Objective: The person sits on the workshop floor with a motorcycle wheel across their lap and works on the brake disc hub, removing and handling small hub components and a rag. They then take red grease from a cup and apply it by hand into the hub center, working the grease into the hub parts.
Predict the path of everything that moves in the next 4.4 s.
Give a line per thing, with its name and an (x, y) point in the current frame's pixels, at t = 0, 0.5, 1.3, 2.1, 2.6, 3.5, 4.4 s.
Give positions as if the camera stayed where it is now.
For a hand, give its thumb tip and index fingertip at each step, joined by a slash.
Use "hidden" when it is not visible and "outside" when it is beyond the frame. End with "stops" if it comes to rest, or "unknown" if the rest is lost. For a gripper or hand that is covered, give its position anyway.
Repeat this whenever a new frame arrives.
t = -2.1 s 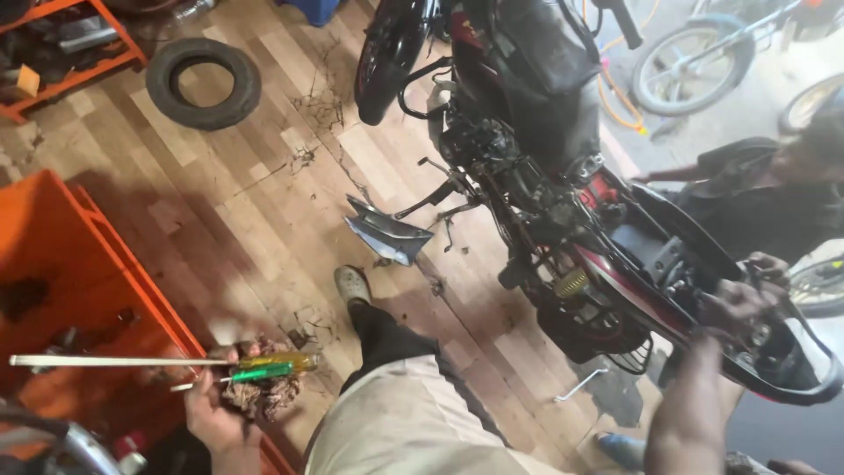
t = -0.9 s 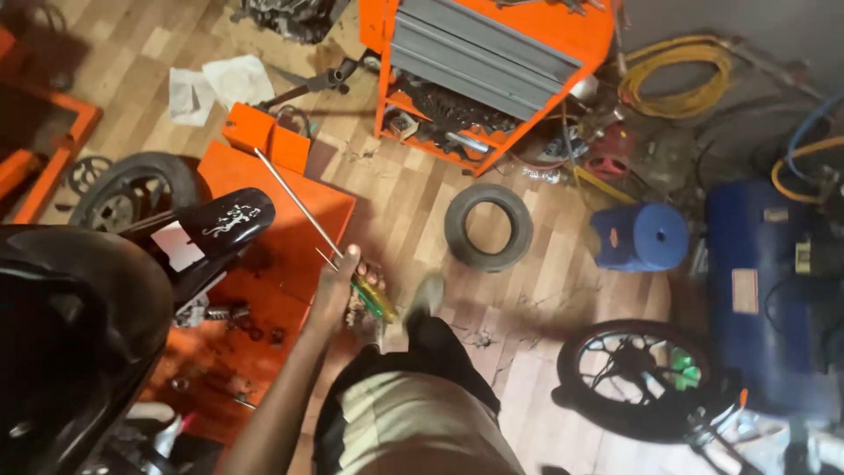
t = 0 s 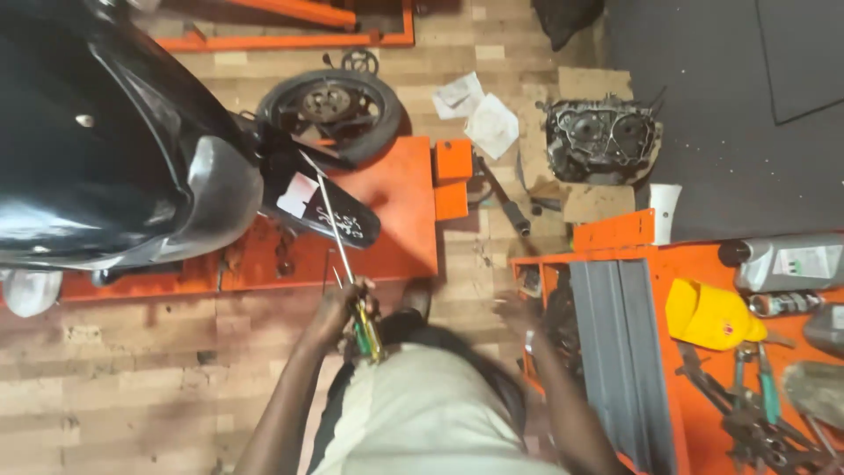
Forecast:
long yellow-handled screwdriver: (346, 261) (317, 182) (442, 5) (431, 78) (435, 87) (342, 151) (335, 158)
small green-handled screwdriver: (356, 323) (335, 258) (472, 63) hidden hidden (343, 246) (343, 246)
dirty crumpled rag: (353, 336) (331, 266) (482, 64) (451, 104) (412, 171) (363, 255) (357, 245)
motorcycle wheel with brake disc: (330, 116) (330, 116) (330, 116) (330, 116) (330, 116) (330, 116) (316, 136)
left hand: (359, 280)/(372, 288) (334, 215)/(341, 203) (463, 26)/(460, 32) (454, 80)/(444, 81) (456, 148)/(454, 155) (341, 259)/(340, 284) (293, 211)/(286, 236)
right hand: (498, 308)/(497, 300) (474, 174)/(470, 172) (480, 72)/(477, 77) (475, 77)/(472, 81) (458, 88)/(456, 95) (369, 146)/(358, 145) (360, 164)/(344, 160)

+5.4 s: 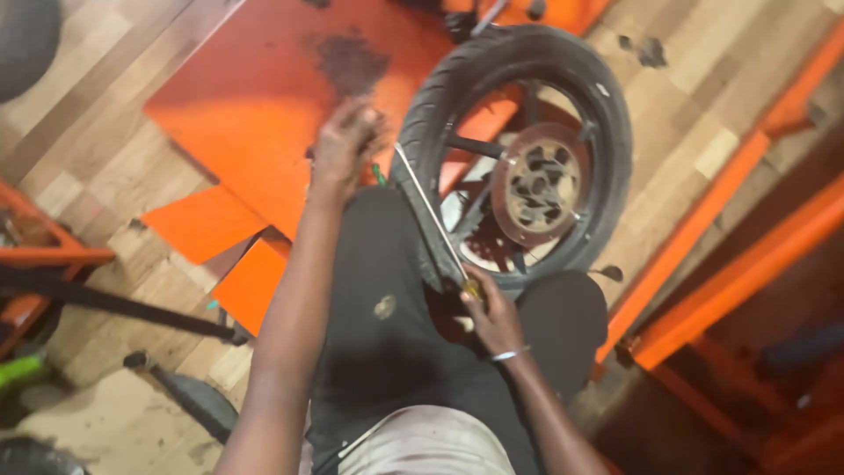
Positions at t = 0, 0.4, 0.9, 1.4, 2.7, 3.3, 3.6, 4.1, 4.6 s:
long yellow-handled screwdriver: (437, 222) (362, 117) (351, 81) stops
dirty crumpled rag: (337, 190) (333, 193) (392, 200) (467, 213) (535, 189) (516, 182) (521, 185) (513, 196) (521, 179)
motorcycle wheel with brake disc: (514, 161) (514, 161) (514, 161) (514, 161) (514, 161) (496, 134) (496, 135) (490, 144) (484, 145)
black rubber seal ring: hidden hidden (354, 142) (449, 213) hidden (314, 143) stops
left hand: (375, 119)/(371, 106) (335, 182)/(325, 166) (375, 159)/(333, 106) (450, 228)/(471, 177) (342, 136)/(319, 119) (427, 155)/(388, 92) (427, 154)/(389, 89) (422, 155)/(387, 92) (422, 154)/(383, 93)
right hand: (464, 290)/(468, 262) (380, 173)/(385, 136) (407, 176)/(394, 148) (469, 228)/(477, 208) (533, 193)/(546, 189) (523, 203)/(515, 175) (517, 177)/(524, 176) (521, 182)/(527, 183) (530, 186)/(521, 173)

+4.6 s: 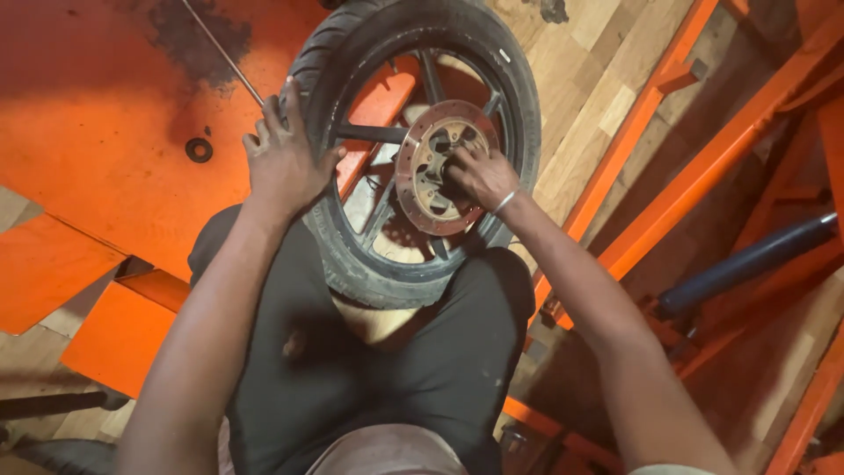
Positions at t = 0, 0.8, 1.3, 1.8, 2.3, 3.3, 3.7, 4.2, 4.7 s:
dirty crumpled rag: (456, 172) (457, 175) (452, 172) (476, 173) (478, 165) (497, 144) (340, 184) (400, 108) (355, 102)
motorcycle wheel with brake disc: (414, 148) (422, 156) (423, 165) (416, 158) (432, 136) (435, 122) (457, 98) stops
left hand: (341, 152)/(283, 80) (341, 150)/(281, 77) (340, 147)/(278, 74) (346, 163)/(296, 96) (357, 150)/(286, 80) (380, 130)/(303, 72) (304, 231)/(320, 194) (203, 405)/(214, 392) (166, 339)/(170, 331)
right hand: (466, 178)/(456, 164) (454, 170)/(461, 153) (448, 162)/(457, 163) (477, 166)/(469, 153) (464, 172)/(461, 154) (480, 147)/(482, 133) (309, 244)/(289, 221) (359, 122)/(343, 116) (331, 133)/(314, 135)

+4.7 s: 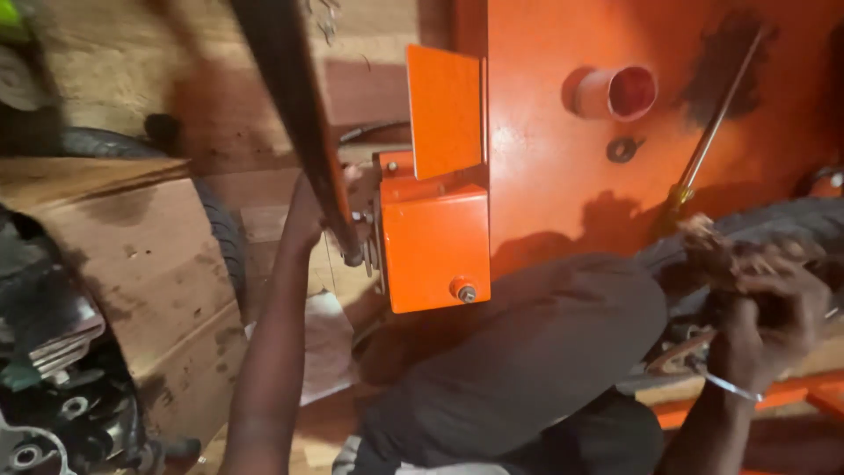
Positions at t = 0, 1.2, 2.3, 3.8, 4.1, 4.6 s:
small green-handled screwdriver: hidden hidden (580, 439) hidden (740, 465) (745, 468)
dirty crumpled rag: (732, 257) (692, 184) (649, 251) stops
motorcycle wheel with brake disc: (738, 303) (738, 303) (738, 303) (722, 372) (723, 379) (723, 380)
left hand: (345, 175)/(349, 169) (496, 257)/(501, 243) outside/(502, 462) (728, 402)/(809, 398) (724, 407)/(798, 401) (706, 423)/(745, 414)
right hand: (741, 286)/(742, 278) (694, 221)/(696, 205) (715, 474)/(760, 467) (710, 448)/(721, 441) (690, 439)/(709, 436) (691, 440)/(714, 441)

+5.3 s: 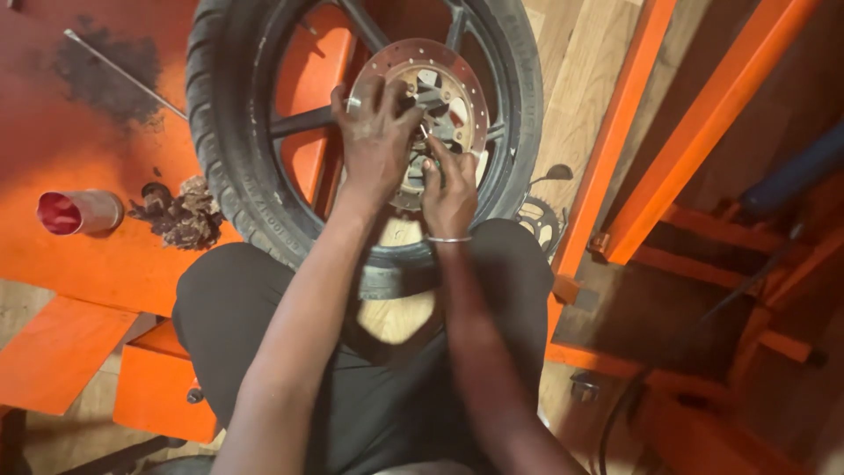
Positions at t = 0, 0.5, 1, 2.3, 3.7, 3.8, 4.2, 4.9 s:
small green-handled screwdriver: (429, 139) (218, 137) (188, 134) stops
dirty crumpled rag: (181, 214) (181, 214) (199, 221) (395, 148) (405, 136) (408, 145) (427, 163) (431, 204)
thin metal washer ring: hidden (138, 180) (125, 264) (356, 113) (376, 118) (391, 119) (368, 110) (389, 140)
left hand: (407, 124)/(418, 111) (124, 193)/(110, 185) (97, 285)/(83, 272) (336, 117)/(332, 110) (364, 122)/(361, 111) (378, 126)/(370, 111) (365, 126)/(365, 111) (372, 132)/(389, 133)
right hand: (428, 162)/(434, 135) (229, 162)/(199, 124) (208, 222)/(197, 209) (409, 128)/(408, 97) (409, 115)/(400, 110) (419, 111)/(413, 101) (437, 135)/(441, 124) (436, 159)/(432, 166)

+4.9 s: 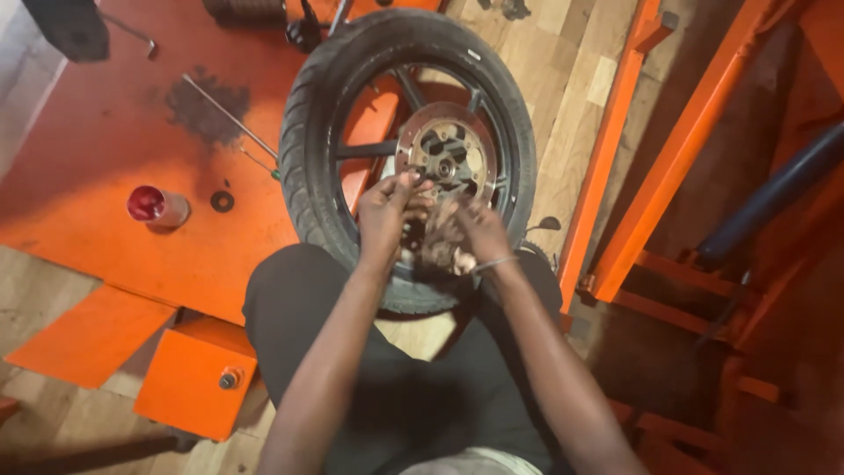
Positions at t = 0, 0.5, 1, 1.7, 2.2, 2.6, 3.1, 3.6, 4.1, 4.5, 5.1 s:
dirty crumpled rag: (448, 237) (445, 211) (472, 202) (476, 206) (473, 176) (463, 202) (437, 213) (357, 254) (452, 164) (456, 171) (476, 186)
thin metal washer ring: (419, 181) (436, 183) (427, 180) (435, 185) (464, 204) (406, 205) (336, 205) (269, 206) stops
left hand: (409, 172)/(421, 175) (430, 181)/(437, 192) (427, 181)/(433, 189) (429, 185)/(436, 204) (454, 198)/(450, 212) (452, 188)/(447, 196) (340, 176)/(337, 187) (250, 201)/(235, 214) (326, 112)/(271, 81) (331, 112)/(273, 80) (322, 112)/(261, 78)
right hand: (456, 200)/(451, 206) (442, 183)/(448, 172) (485, 170)/(478, 173) (490, 171)/(476, 176) (471, 153)/(468, 156) (459, 171)/(460, 170) (431, 174)/(428, 164) (362, 228)/(373, 210) (447, 172)/(450, 153) (450, 173)/(448, 162) (469, 172)/(473, 175)

